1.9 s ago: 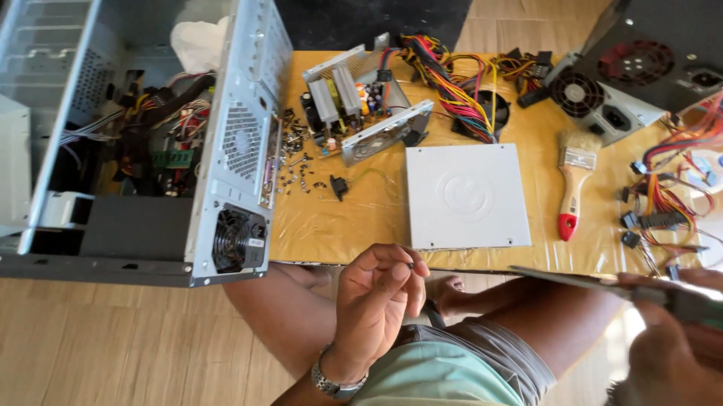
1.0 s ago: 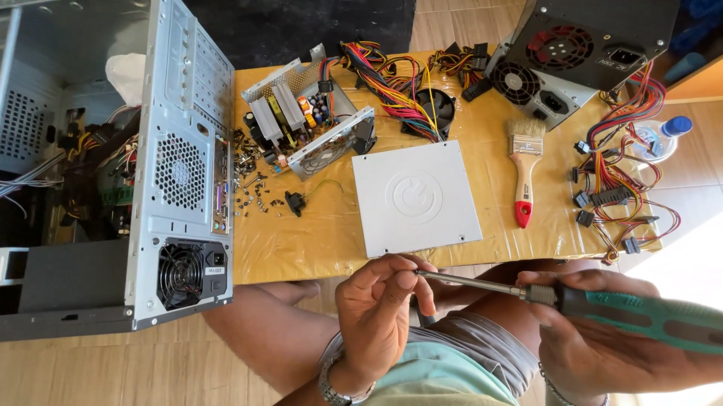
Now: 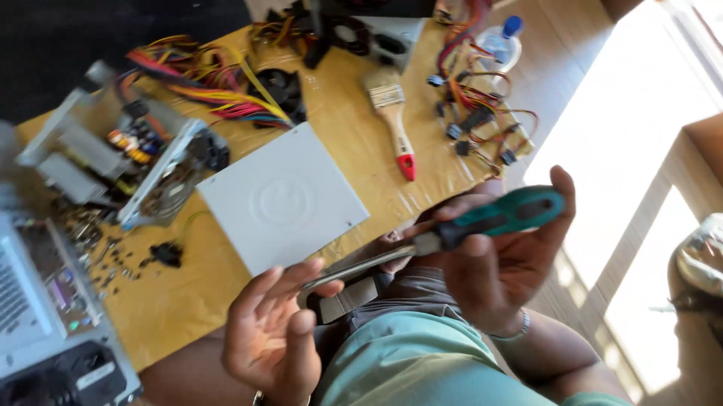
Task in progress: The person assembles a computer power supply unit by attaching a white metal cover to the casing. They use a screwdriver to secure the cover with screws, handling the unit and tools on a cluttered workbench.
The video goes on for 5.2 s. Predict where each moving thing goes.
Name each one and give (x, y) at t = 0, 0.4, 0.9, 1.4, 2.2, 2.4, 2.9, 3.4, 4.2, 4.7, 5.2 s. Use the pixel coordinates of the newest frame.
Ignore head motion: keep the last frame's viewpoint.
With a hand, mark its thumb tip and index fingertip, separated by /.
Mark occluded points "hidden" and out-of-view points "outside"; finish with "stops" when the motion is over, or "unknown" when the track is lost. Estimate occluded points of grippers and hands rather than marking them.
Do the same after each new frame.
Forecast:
green-handled screwdriver: (450, 235) (458, 180) (420, 184) (331, 216) (318, 217) (315, 212) (309, 211) (315, 218) (330, 211) (429, 190) (409, 211)
small black screw: (302, 288) (371, 213) (360, 219) (332, 228) (334, 230) (333, 230) (336, 229) (336, 228) (339, 228) (350, 220) (350, 220)
left hand: (300, 309)/(269, 271) (332, 239)/(319, 222) (306, 235)/(313, 221) (317, 236)/(315, 222) (333, 235)/(323, 217) (331, 233)/(322, 217) (333, 235)/(326, 215) (333, 234)/(326, 214) (334, 234)/(328, 213) (334, 236)/(324, 216) (165, 307)/(157, 303)
right hand: (480, 244)/(558, 177) (479, 173)/(565, 125) (437, 178)/(521, 94) (371, 217)/(365, 143) (340, 215)/(332, 124) (341, 207)/(328, 123) (339, 209)/(318, 128) (330, 228)/(326, 153) (331, 211)/(345, 131) (445, 167)/(531, 95) (388, 180)/(387, 150)

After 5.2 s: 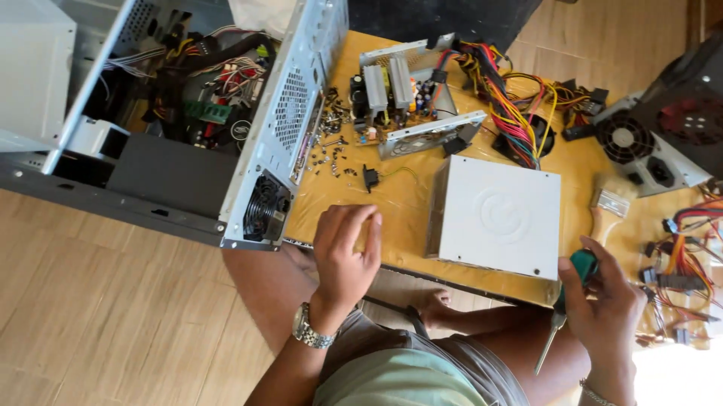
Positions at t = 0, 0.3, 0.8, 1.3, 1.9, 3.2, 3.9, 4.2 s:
green-handled screwdriver: (564, 301) (548, 295) (546, 295) (567, 298) (655, 349) (621, 345) (624, 313) (652, 300)
small black screw: hidden hidden hidden (364, 192) (498, 298) (500, 302) (487, 287) (506, 271)
left hand: (378, 215)/(378, 209) (348, 186)/(343, 176) (356, 179)/(358, 169) (358, 196)/(360, 188) (500, 306)/(492, 298) (502, 313)/(501, 301) (513, 315)/(508, 278) (469, 189)/(457, 158)
right hand: (568, 265)/(587, 242) (553, 264)/(570, 238) (551, 256)/(572, 239) (582, 269)/(606, 254) outside (709, 373)/(720, 350) (683, 330)/outside (721, 316)/outside

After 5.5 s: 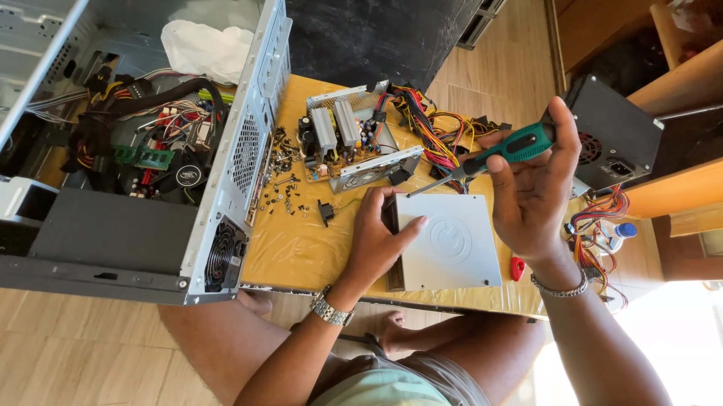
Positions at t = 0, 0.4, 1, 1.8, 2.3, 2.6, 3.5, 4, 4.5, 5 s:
green-handled screwdriver: (474, 167) (448, 161) (449, 153) (448, 150) (451, 155) (460, 161) (458, 150) (456, 148) (457, 153) (451, 160)
left hand: (423, 219)/(401, 197) (422, 220)/(402, 197) (422, 220)/(403, 195) (422, 220)/(405, 196) (426, 215)/(403, 182) (468, 181)/(447, 144) (459, 167)/(454, 135) (456, 165)/(458, 138) (460, 175)/(463, 164) (430, 226)/(411, 193)
right hand: (497, 159)/(555, 106) (451, 154)/(490, 88) (442, 137)/(471, 83) (445, 133)/(468, 70) (443, 139)/(471, 82) (425, 145)/(502, 140) (446, 140)/(472, 78) (459, 135)/(477, 80) (442, 140)/(475, 93) (441, 144)/(467, 91)

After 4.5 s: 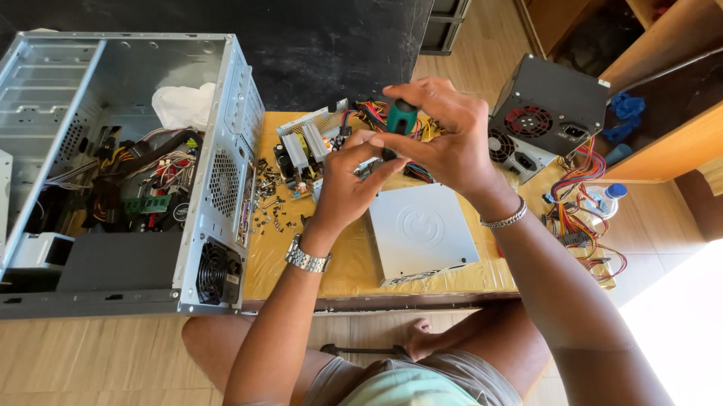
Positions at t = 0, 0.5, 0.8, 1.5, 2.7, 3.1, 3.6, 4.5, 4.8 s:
green-handled screwdriver: (392, 144) (385, 151) (394, 142) (498, 263) (496, 267) (497, 269) (498, 272) (604, 305) (579, 295)
small black screw: hidden hidden hidden hidden hidden hidden (277, 220) (372, 270) (411, 288)
left hand: (402, 163)/(404, 153) (398, 216)/(378, 190) (397, 216)/(378, 190) (279, 233)/(273, 224) (275, 226)/(260, 218) (275, 226)/(267, 215) (276, 225)/(278, 223) (362, 273)/(367, 270) (408, 292)/(408, 286)
right hand: (375, 136)/(386, 91) (375, 140)/(381, 91) (387, 126)/(402, 79) (484, 223)/(485, 206) (481, 243)/(479, 223) (481, 243)/(479, 222) (481, 242)/(479, 222) (637, 276)/(613, 252) (637, 282)/(598, 265)

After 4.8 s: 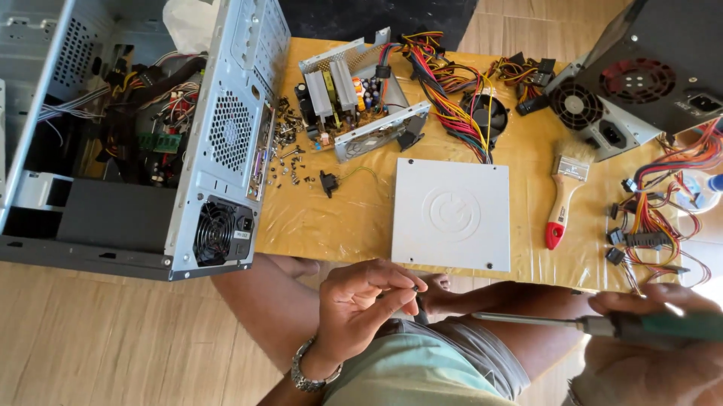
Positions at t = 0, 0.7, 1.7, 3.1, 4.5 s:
green-handled screwdriver: (627, 327) (575, 323) (627, 221) (562, 111) (538, 105)
small black screw: (416, 289) (433, 303) (491, 228) (503, 164) (514, 171)
left hand: (411, 293)/(412, 286) (425, 306)/(433, 302) (464, 264)/(462, 230) (483, 222)/(477, 177) (522, 155)/(526, 159)
right hand: (720, 339)/(664, 294) (663, 360)/(686, 313) (703, 228)/outside (559, 96)/(633, 29) (520, 119)/(543, 86)

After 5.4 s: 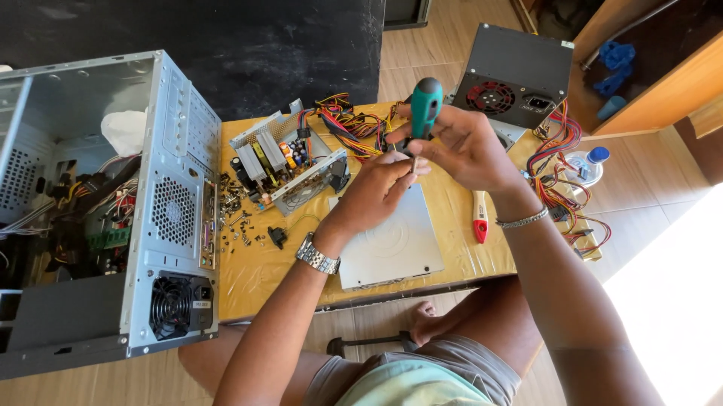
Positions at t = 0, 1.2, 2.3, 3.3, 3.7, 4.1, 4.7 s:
green-handled screwdriver: (419, 138) (421, 134) (428, 133) (488, 241) (465, 271) (466, 237) hidden
left hand: (416, 177)/(427, 171) (411, 178)/(426, 178) (401, 250)/(378, 197) (332, 254)/(319, 235) (260, 259)/(250, 252) (261, 242)/(241, 232) (248, 233)/(235, 209)
right hand: (400, 154)/(396, 113) (407, 134)/(425, 66) (427, 117)/(432, 76) (486, 186)/(495, 155) (458, 231)/(461, 207) (445, 234)/(456, 209) (457, 248)/(462, 212)

